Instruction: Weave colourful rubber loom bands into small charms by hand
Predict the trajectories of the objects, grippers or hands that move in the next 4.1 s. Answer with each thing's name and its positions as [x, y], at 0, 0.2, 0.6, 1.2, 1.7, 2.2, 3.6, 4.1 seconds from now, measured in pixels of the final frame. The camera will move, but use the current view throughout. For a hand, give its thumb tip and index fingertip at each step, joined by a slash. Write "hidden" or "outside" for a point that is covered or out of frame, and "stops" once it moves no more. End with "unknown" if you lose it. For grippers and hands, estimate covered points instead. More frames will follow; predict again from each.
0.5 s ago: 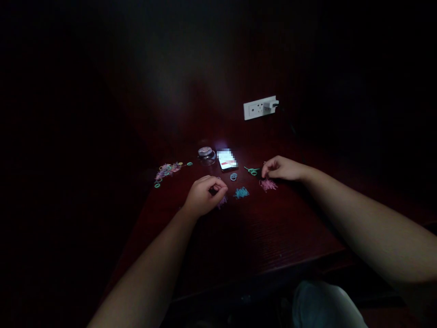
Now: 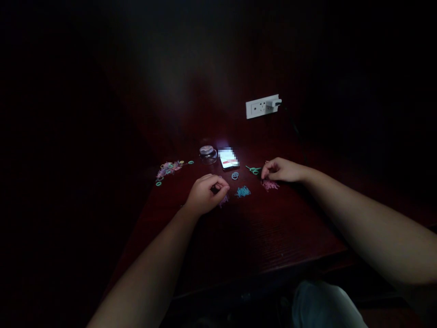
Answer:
right hand: [266, 180]/[262, 180] [264, 176]/[261, 177] [259, 178]/[263, 179] [262, 180]/[263, 181] [263, 180]/[261, 180] [262, 182]/[263, 182] [268, 180]/[268, 179] [257, 188]/[262, 180]

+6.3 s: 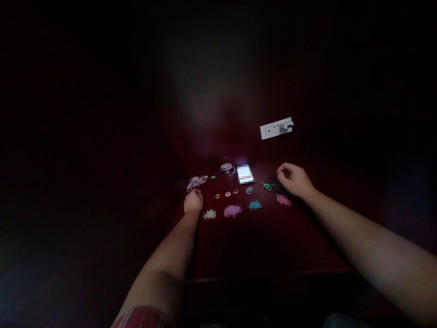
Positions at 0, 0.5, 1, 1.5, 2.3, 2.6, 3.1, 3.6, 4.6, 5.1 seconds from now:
thick mint-green ring band: hidden hidden [231, 192] [233, 194] [234, 196] [235, 195] [235, 197] [235, 198] [265, 177] [269, 190]
left hand: [200, 195]/[200, 193] [200, 193]/[201, 194] [232, 193]/[231, 191] [236, 198]/[232, 194] [235, 201]/[236, 197] [235, 201]/[239, 193] [233, 198]/[235, 197] [233, 201]/[233, 200] [227, 195]/[226, 196] [199, 191]/[198, 188]
right hand: [279, 175]/[279, 176] [285, 169]/[281, 170] [240, 194]/[235, 185] [239, 195]/[236, 197] [240, 197]/[239, 198] [240, 196]/[241, 197] [238, 201]/[241, 201] [239, 200]/[240, 201] [268, 176]/[270, 177] [271, 183]/[270, 182]

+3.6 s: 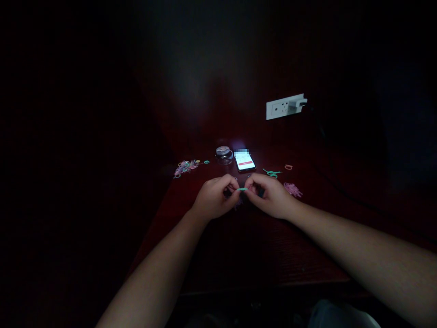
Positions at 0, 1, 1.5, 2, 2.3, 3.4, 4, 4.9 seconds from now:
thick mint-green ring band: [243, 190] [276, 164] [281, 179] stops
left hand: [238, 193]/[238, 191] [229, 185]/[228, 185] [190, 178]/[189, 174] [196, 182]/[191, 176] [194, 187]/[191, 180] [202, 178]/[194, 171] [185, 182]/[186, 181] [242, 193]/[236, 193]
right hand: [246, 192]/[248, 193] [277, 163]/[279, 164] [276, 171]/[276, 169] [283, 157]/[285, 164] [286, 154]/[286, 163] [251, 184]/[252, 182] [262, 173]/[258, 174] [246, 194]/[248, 196]

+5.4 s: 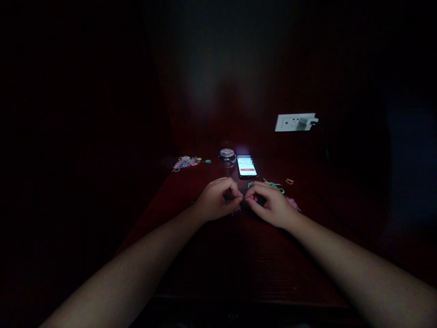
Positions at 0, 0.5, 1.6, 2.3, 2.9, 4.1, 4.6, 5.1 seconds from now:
left hand: [241, 198]/[236, 197] [245, 201]/[244, 201] [243, 201]/[242, 203] [244, 202]/[243, 203] [242, 202]/[242, 201] [241, 201]/[242, 202] [244, 205]/[247, 198] [243, 203]/[244, 196]

